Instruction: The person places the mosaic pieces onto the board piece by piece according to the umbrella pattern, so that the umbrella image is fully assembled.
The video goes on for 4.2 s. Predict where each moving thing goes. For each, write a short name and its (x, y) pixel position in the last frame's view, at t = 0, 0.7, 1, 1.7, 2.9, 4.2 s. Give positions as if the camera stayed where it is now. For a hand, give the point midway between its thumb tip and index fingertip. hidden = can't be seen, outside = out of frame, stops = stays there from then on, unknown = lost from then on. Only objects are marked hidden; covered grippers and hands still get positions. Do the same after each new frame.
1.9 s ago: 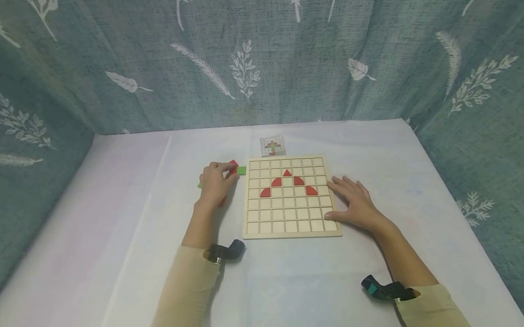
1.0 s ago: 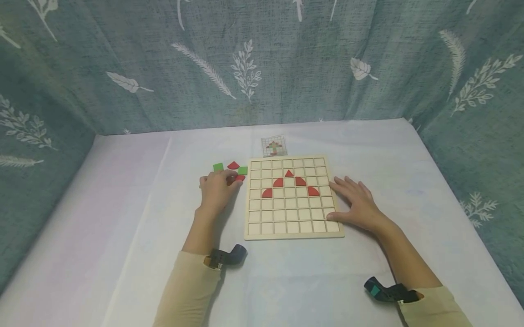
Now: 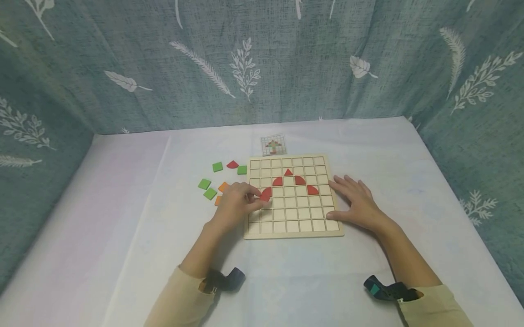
red quarter-circle tile: (264, 197) (290, 222) stops
left hand: (258, 202) (282, 225) (284, 227) (283, 226) (242, 171) (227, 165)

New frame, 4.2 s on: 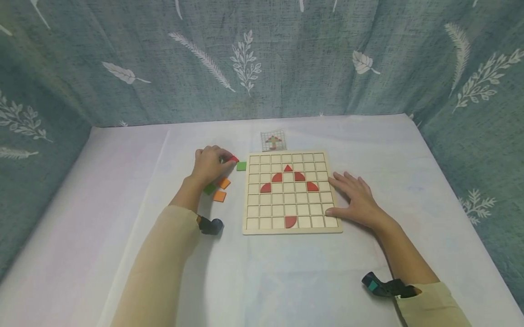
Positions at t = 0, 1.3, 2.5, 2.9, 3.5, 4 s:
red quarter-circle tile: (233, 159) (258, 179) (279, 221) stops
left hand: (226, 160) (251, 180) (273, 222) (274, 221) (270, 210) (246, 185)

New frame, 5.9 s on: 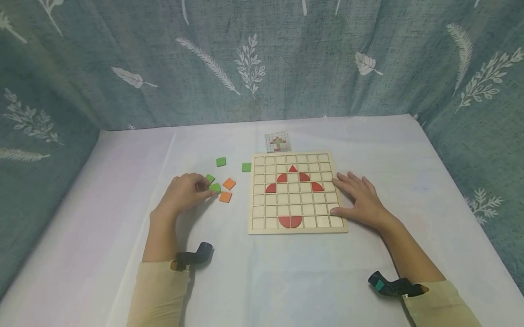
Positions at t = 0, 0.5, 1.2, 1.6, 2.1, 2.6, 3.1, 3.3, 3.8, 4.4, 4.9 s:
green square tile: (215, 188) (231, 186) (264, 180) (279, 178) (289, 177) stops
left hand: (205, 189) (221, 189) (255, 182) (268, 180) (281, 177) (284, 177) (276, 173) (268, 169) (247, 165) (238, 169) (238, 163)

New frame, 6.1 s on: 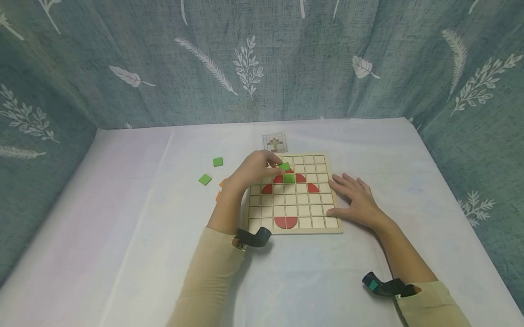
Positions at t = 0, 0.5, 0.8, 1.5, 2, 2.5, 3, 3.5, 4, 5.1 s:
green square tile: (285, 166) (298, 182) (299, 188) stops
green square tile: (218, 162) (218, 162) (218, 162) (218, 162) (218, 162) (218, 162) (218, 162) (219, 162) (221, 165) (261, 175)
left hand: (276, 169) (289, 184) (291, 188) (294, 188) (286, 178) (258, 167) (228, 158) (212, 161) (213, 165) (254, 176)

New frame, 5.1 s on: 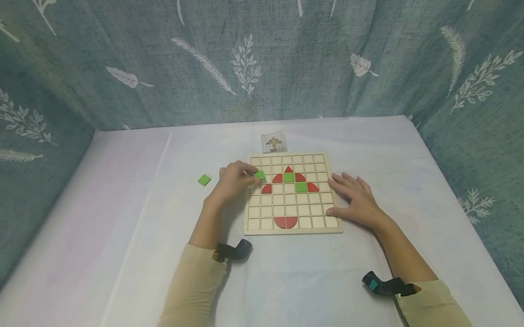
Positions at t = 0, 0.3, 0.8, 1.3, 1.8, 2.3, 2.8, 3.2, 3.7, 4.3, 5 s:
green square tile: (260, 175) (270, 180) (278, 187) stops
green square tile: (204, 180) (204, 180) (204, 180) (204, 180) (204, 180) (204, 180) (204, 180) (204, 180) (205, 179) (217, 177) (252, 186)
left hand: (253, 176) (263, 181) (272, 188) (270, 188) (264, 187) (246, 183) (221, 179) (205, 178) (196, 181) (210, 180) (243, 187)

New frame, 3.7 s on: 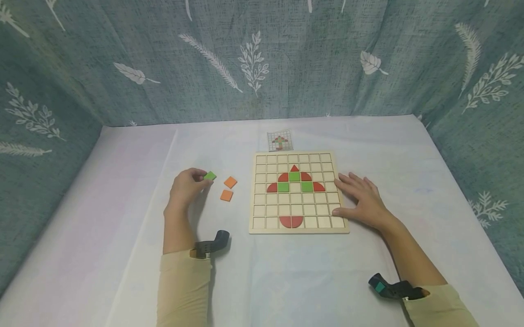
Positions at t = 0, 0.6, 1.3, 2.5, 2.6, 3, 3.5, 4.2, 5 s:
green square tile: (210, 176) (223, 175) (258, 184) (297, 198) stops
left hand: (202, 179) (216, 178) (249, 185) (289, 197) (289, 197) (286, 197) (277, 190) (245, 180) (220, 197)

